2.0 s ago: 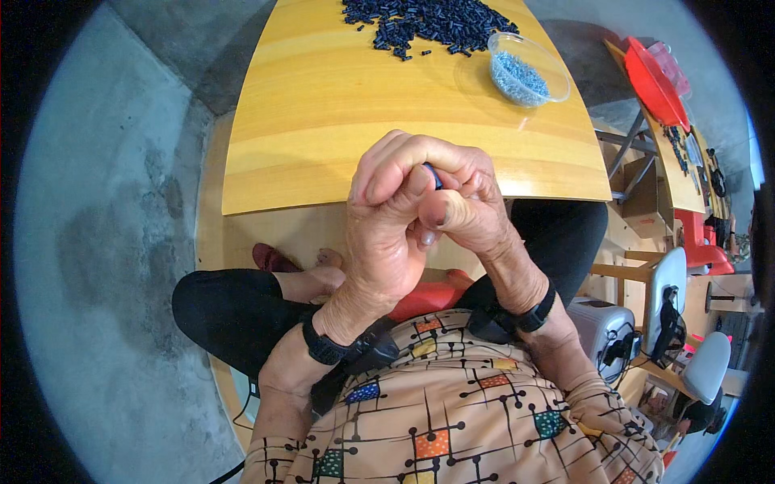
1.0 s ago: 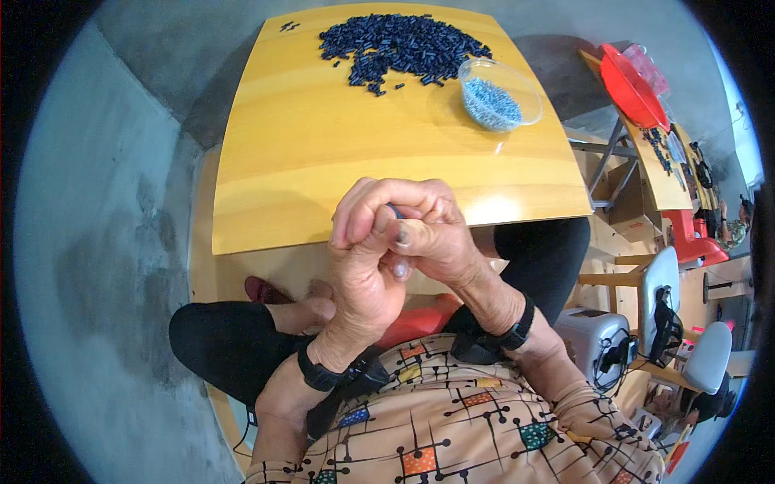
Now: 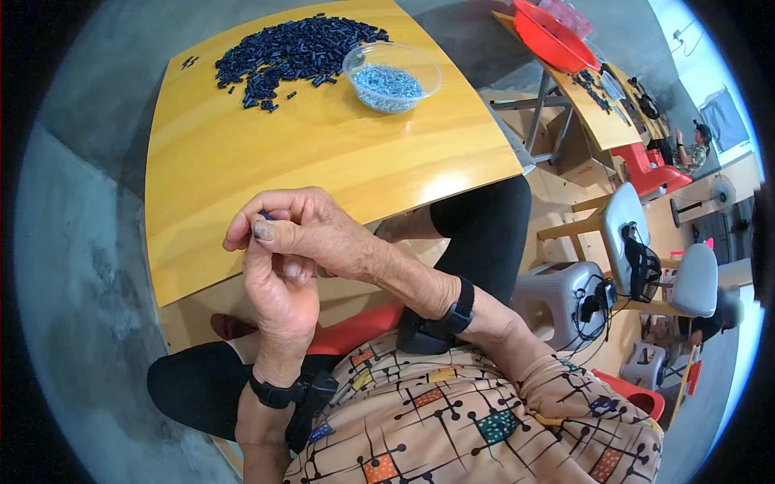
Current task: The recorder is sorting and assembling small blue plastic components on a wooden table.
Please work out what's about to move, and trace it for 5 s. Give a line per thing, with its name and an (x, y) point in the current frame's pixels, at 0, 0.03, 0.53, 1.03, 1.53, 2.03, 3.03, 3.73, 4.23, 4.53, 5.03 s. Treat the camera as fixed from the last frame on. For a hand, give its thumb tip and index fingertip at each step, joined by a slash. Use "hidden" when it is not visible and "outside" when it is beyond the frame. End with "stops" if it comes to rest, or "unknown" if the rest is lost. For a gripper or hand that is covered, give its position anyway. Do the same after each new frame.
clear plastic bowl of light blue springs: (391, 79) (391, 79) (391, 79) (391, 79) (391, 79) (386, 67) (386, 46) stops
left hand: (249, 225)/(270, 219) (249, 224)/(268, 219) (257, 223)/(281, 214) (288, 209)/(317, 206) (269, 188)/(286, 175) (247, 192)/(265, 181) (249, 189)/(266, 179) (264, 185)/(279, 176) (282, 170)/(299, 163) (286, 164)/(303, 159) (256, 137)/(272, 135)
right hand: (254, 229)/(241, 244) (255, 227)/(242, 243) (262, 226)/(255, 243) (486, 105)/(465, 100) (510, 85)/(509, 82) (381, 109)/(375, 89) (345, 90)/(338, 75) (309, 107)/(295, 89) (292, 120)/(280, 104) (282, 126)/(266, 101) (309, 127)/(298, 101)

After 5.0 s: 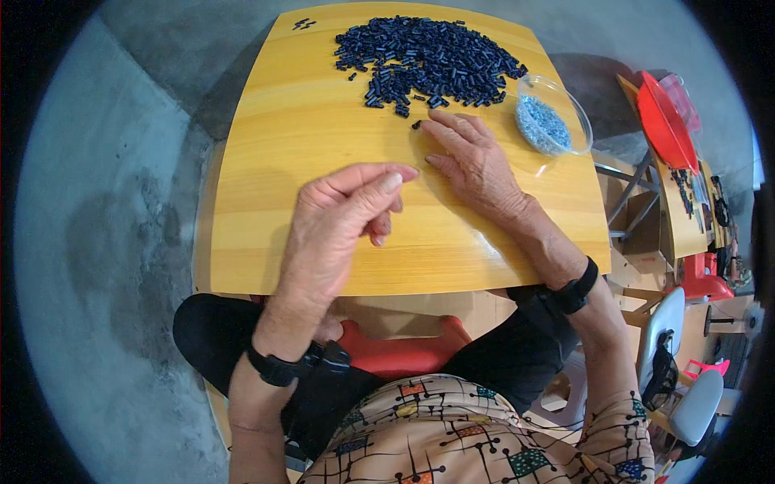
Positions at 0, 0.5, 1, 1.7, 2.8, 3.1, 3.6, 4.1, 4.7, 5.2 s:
dark blue plastic sleeve: hidden hidden (394, 144) (406, 140) (423, 178) (433, 175) (436, 169) (443, 171) (460, 177) (437, 189)
small dark blue plastic plunger: (417, 125) (432, 130) stops
small light blue metal spring: hidden hidden hidden hidden hidden hidden (546, 113) (553, 111) (492, 167) (462, 187)
left hand: (394, 177)/(408, 176) (406, 132)/(412, 110) (404, 151)/(413, 129) (412, 151)/(416, 127) (414, 156)/(431, 169) (423, 163)/(436, 166) (428, 163)/(441, 161) (434, 166)/(446, 164) (447, 174)/(461, 171) (424, 185)/(438, 181)
right hand: (434, 160)/(431, 127) (466, 171)/(468, 140) (463, 172)/(465, 144) (463, 167)/(465, 142) (541, 126)/(534, 114) (532, 130)/(530, 120) (550, 110)/(544, 119) (561, 103)/(550, 102) (506, 162)/(491, 147) (473, 181)/(457, 167)

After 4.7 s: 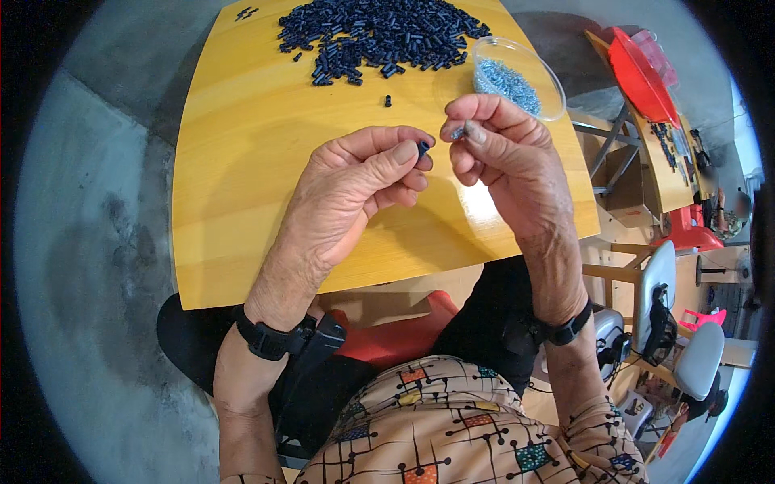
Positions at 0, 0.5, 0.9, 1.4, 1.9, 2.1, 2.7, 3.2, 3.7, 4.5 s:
dark blue plastic sleeve: (421, 149) (395, 167) (371, 186) (352, 205) (353, 215) (352, 215) (360, 238) (349, 235) (352, 236) (360, 234)
small light blue metal spring: (457, 133) (424, 161) (401, 172) (381, 191) (365, 210) (365, 212) (358, 223) (352, 219) (356, 218) (360, 218)
left hand: (405, 147)/(422, 142) (378, 164)/(396, 157) (354, 179)/(381, 173) (333, 199)/(361, 193) (332, 216)/(349, 207) (335, 216)/(348, 206) (342, 229)/(356, 231) (332, 228)/(345, 227) (337, 227)/(349, 227) (345, 228)/(357, 225)
right hand: (473, 126)/(454, 111) (436, 152)/(416, 138) (413, 162)/(392, 160) (392, 181)/(374, 181) (378, 204)/(362, 193) (376, 207)/(361, 194) (365, 224)/(355, 206) (368, 219)/(353, 206) (363, 211)/(353, 209) (370, 212)/(365, 209)

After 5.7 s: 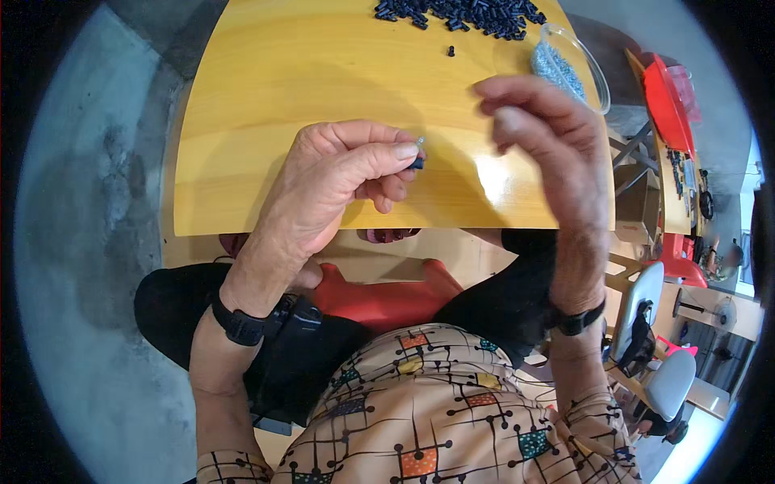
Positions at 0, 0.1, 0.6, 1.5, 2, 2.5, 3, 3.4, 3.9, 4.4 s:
dark blue plastic sleeve: (417, 163) (421, 171) (413, 157) (419, 165) (419, 169) (409, 162) (403, 155) (408, 169) (408, 179) (418, 172)
small light blue metal spring: (420, 142) (427, 148) (435, 159) (430, 160) (429, 163) (435, 154) (442, 162) (419, 168) hidden hidden
left hand: (408, 148)/(416, 152) (411, 154)/(419, 158) (393, 138)/(410, 148) (400, 150)/(409, 160) (400, 155)/(408, 165) (395, 154)/(404, 155) (383, 148)/(397, 149) (396, 160)/(405, 160) (399, 167)/(403, 171) (409, 157)/(417, 167)
right hand: (520, 98)/(505, 85) (438, 141)/(426, 131) (447, 152)/(430, 149) (441, 152)/(424, 152) (438, 156)/(422, 155) (450, 147)/(433, 144) (457, 153)/(434, 149) (430, 158)/(414, 140) (419, 168)/(416, 143) (431, 157)/(403, 149)

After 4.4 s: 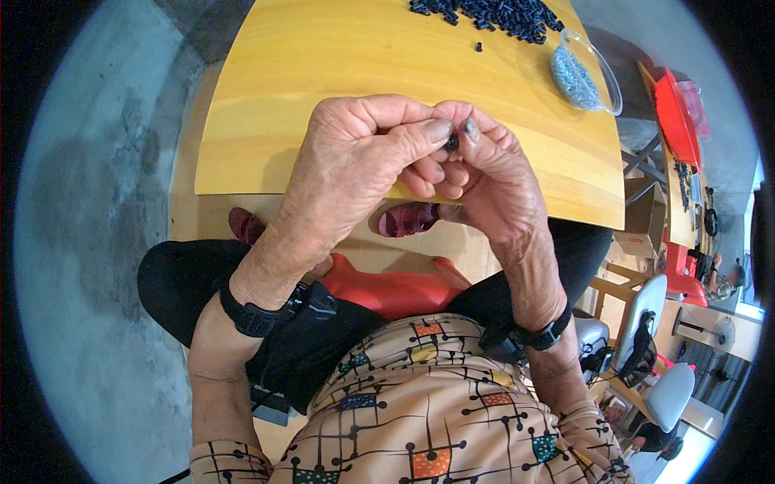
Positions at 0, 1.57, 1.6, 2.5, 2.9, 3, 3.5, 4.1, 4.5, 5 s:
dark blue plastic sleeve: (452, 143) (436, 126) (436, 126) (442, 128) (446, 135) (449, 137) (447, 139) (446, 147) (450, 152) (452, 137)
small dark blue plastic plunger: (478, 47) (478, 47) (478, 47) (471, 131) (465, 137) (464, 138) (461, 143) (458, 149) (459, 154) (462, 138)
left hand: (446, 126)/(450, 140) (424, 113)/(434, 123) (423, 112)/(433, 123) (430, 117)/(438, 121) (436, 123)/(442, 125) (440, 123)/(445, 128) (441, 126)/(444, 133) (441, 131)/(444, 141) (446, 134)/(449, 143) (443, 119)/(446, 126)
right hand: (465, 129)/(438, 122) (496, 61)/(501, 51) (494, 61)/(501, 49) (492, 119)/(469, 121) (483, 128)/(466, 128) (481, 129)/(463, 129) unknown

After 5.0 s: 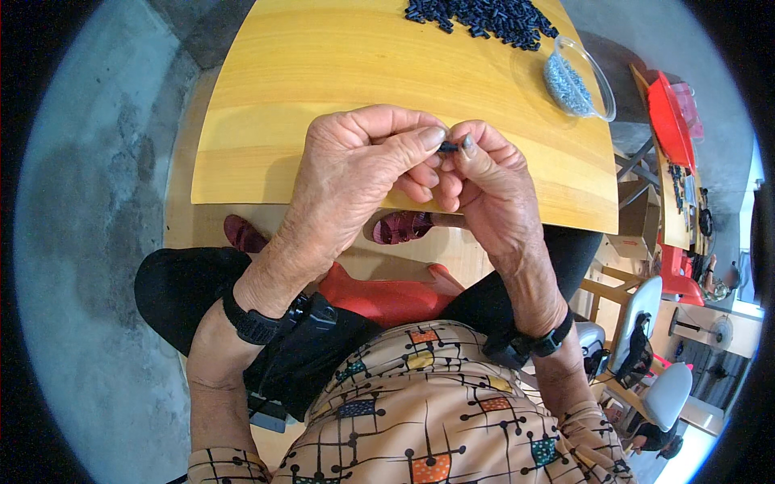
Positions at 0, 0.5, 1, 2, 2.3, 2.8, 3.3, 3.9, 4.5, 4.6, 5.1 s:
dark blue plastic sleeve: (444, 146) (449, 153) (447, 158) (434, 157) (427, 156) (437, 178) (431, 203) (434, 202) (439, 195) (447, 199) (454, 210)
small dark blue plastic plunger: (454, 148) (460, 152) (458, 156) (443, 163) (435, 164) (447, 187) hidden hidden hidden hidden hidden
right hand: (466, 139)/(450, 141) (469, 145)/(455, 143) (466, 152)/(457, 143) (448, 162)/(417, 140) (444, 160)/(413, 142) (454, 190)/(433, 159) (441, 224)/(421, 188) (441, 207)/(420, 161) (461, 183)/(405, 171) (466, 190)/(408, 197) (478, 220)/(405, 226)

